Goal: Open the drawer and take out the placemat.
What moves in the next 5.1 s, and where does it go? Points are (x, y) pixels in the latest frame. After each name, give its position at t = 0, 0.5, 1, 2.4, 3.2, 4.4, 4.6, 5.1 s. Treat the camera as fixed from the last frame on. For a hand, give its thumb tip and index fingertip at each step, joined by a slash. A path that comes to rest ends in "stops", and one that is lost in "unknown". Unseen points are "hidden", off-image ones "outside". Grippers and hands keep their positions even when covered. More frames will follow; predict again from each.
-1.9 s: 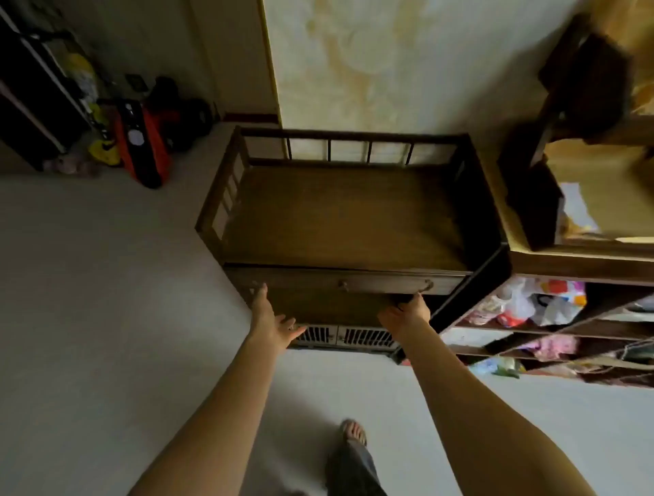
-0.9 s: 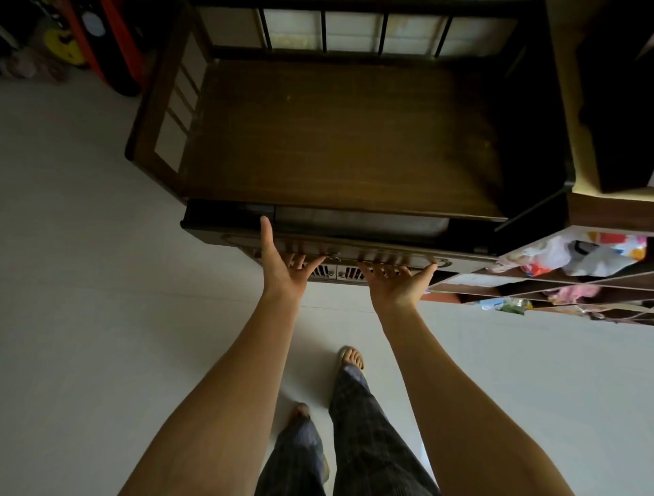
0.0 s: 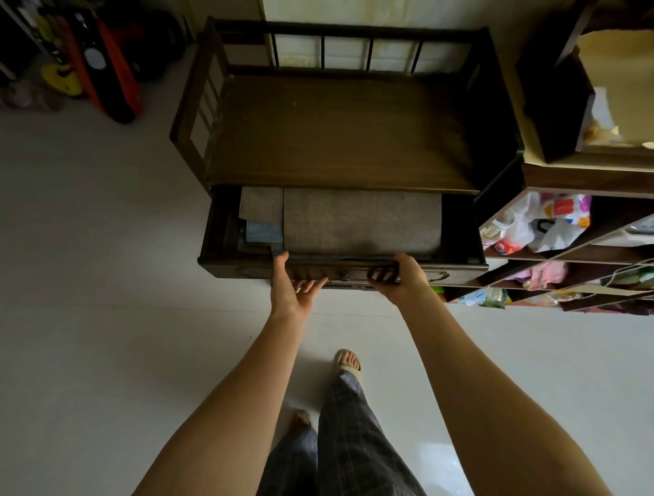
dark wooden drawer: (342, 240) (339, 255) (323, 267) stops
stack of brown and grey placemats: (347, 222) (347, 222) (347, 222) (350, 247) (358, 230) (381, 195) (404, 221) (366, 202)
left hand: (295, 253)/(295, 262) (293, 288)/(292, 287) (271, 298)/(284, 308) (273, 241)/(245, 254) (265, 204)/(262, 212) (266, 196)/(261, 99) (268, 216)/(254, 92) (252, 221)/(221, 186)
right hand: (388, 258)/(388, 262) (380, 294)/(382, 294) (378, 301)/(372, 313) (308, 276)/(310, 233) (328, 239)/(315, 215) (356, 177)/(346, 156) (380, 213)/(361, 186) (342, 193)/(332, 162)

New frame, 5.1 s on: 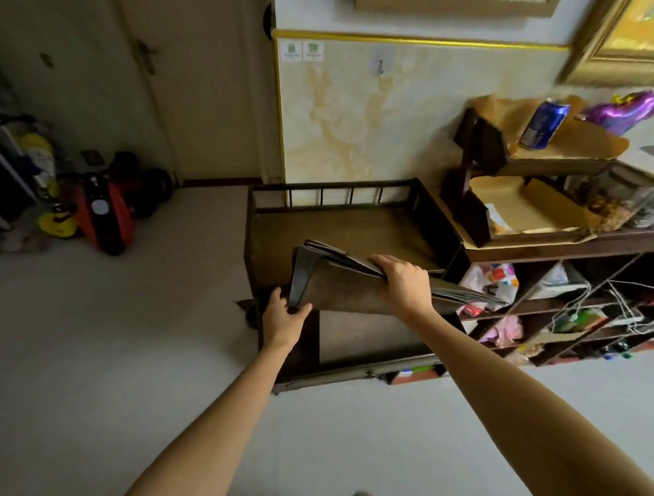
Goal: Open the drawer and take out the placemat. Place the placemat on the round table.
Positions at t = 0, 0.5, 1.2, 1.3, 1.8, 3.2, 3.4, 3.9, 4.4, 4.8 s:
stack of brown and grey placemats: (373, 286) (365, 286) (364, 261) (373, 243) (619, 332) hidden hidden hidden outside outside
brown placemat: (368, 337) (368, 337) (379, 297) (380, 301) (569, 382) outside outside outside outside outside
left hand: (312, 306)/(281, 286) (321, 339)/(296, 334) (352, 277)/(353, 278) (356, 259)/(353, 257) (585, 286)/(561, 275) unknown
right hand: (378, 276)/(368, 259) (377, 274)/(366, 259) (382, 258)/(379, 242) (396, 246)/(395, 235) outside unknown

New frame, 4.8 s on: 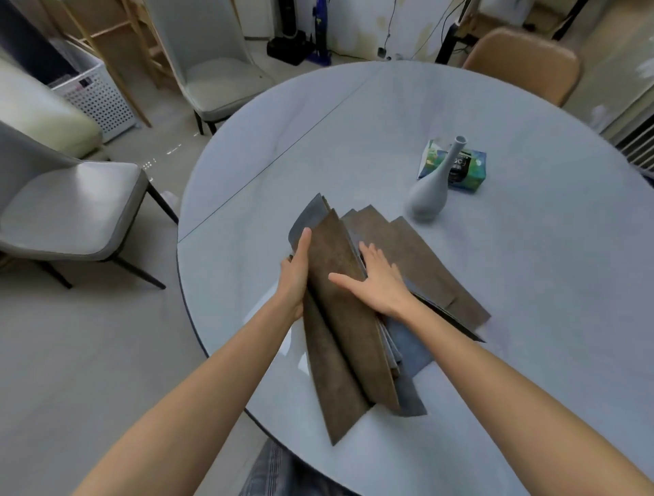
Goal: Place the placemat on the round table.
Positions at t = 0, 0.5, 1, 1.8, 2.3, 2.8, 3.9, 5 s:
stack of brown and grey placemats: (378, 307) (352, 309) (321, 294) stops
grey-blue placemat: hidden (361, 315) (369, 316) (381, 333) (422, 367) (565, 411) (593, 374) (572, 382)
left hand: (312, 225)/(306, 252) (266, 330)/(263, 325) (281, 345)/(242, 306) (311, 296)/(322, 286) (396, 311)/(404, 317) (508, 326)/(511, 333) (544, 456)/(538, 445) (591, 479)/(547, 455)
right hand: (330, 274)/(362, 241) (284, 354)/(286, 322) (379, 319)/(400, 298) (389, 334)/(395, 291) (532, 325)/(511, 325) outside outside outside/(645, 422)

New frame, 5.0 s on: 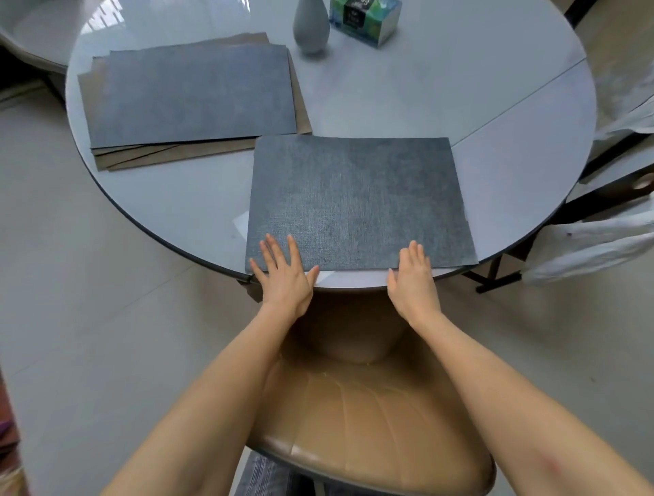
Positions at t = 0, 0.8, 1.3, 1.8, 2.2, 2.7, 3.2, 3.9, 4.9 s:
stack of brown and grey placemats: (192, 100) (192, 100) (192, 100) (192, 100) (192, 100) (192, 100) (204, 119) (190, 117) (194, 92)
grey-blue placemat: (194, 94) (194, 94) (194, 94) (194, 94) (194, 94) (194, 94) (206, 110) (189, 104) (193, 82)
left hand: (316, 262)/(287, 234) (312, 264)/(282, 235) (365, 258)/(337, 220) (367, 263)/(340, 225) (281, 211)/(271, 184) (236, 150)/(226, 116) (245, 143)/(240, 114) (239, 122)/(231, 96) (268, 238)/(256, 205)
right hand: (395, 267)/(403, 249) (382, 265)/(397, 255) (413, 262)/(443, 240) (414, 260)/(444, 238) (357, 209)/(376, 189) (274, 126)/(295, 118) (289, 117)/(307, 112) (266, 96)/(272, 94) (294, 243)/(313, 210)

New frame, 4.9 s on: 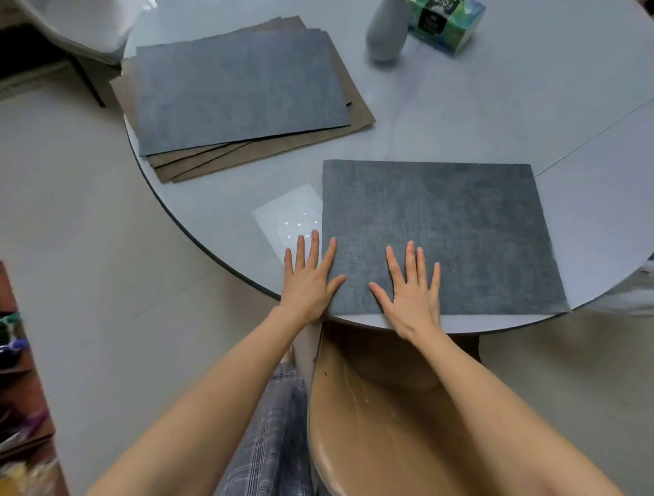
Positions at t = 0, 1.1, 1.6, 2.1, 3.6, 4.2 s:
left hand: (345, 272)/(331, 235) (349, 265)/(337, 232) (438, 258)/(427, 225) (448, 264)/(427, 225) (454, 197)/(450, 175) (421, 201)/(417, 173)
right hand: (375, 282)/(394, 246) (384, 269)/(400, 238) (470, 260)/(491, 235) (485, 255)/(512, 231) (491, 213)/(508, 188) (501, 170)/(528, 159)

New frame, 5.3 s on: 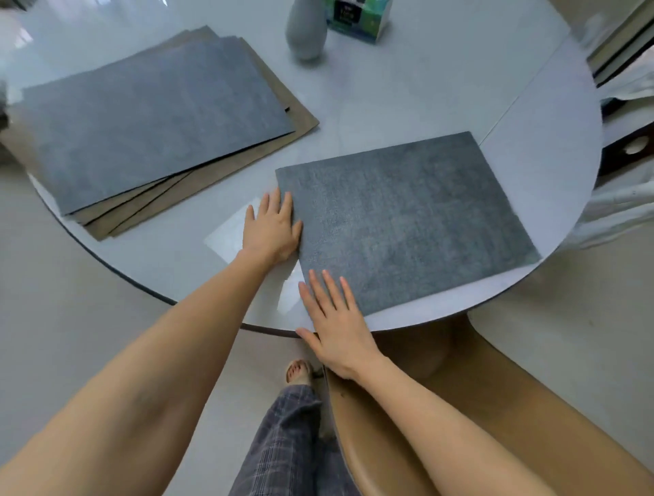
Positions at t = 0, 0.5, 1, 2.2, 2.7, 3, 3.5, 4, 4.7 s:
grey-blue placemat: (158, 121) (158, 121) (187, 128) (563, 168) outside outside outside (608, 105) (543, 74)
left hand: (298, 217)/(286, 194) (137, 199)/(139, 189) (135, 193)/(127, 144) outside/(604, 123) outside outside outside outside (653, 3)/outside
right hand: (299, 326)/(306, 282) (284, 233)/(309, 261) (204, 162)/(199, 148) outside outside outside outside outside outside

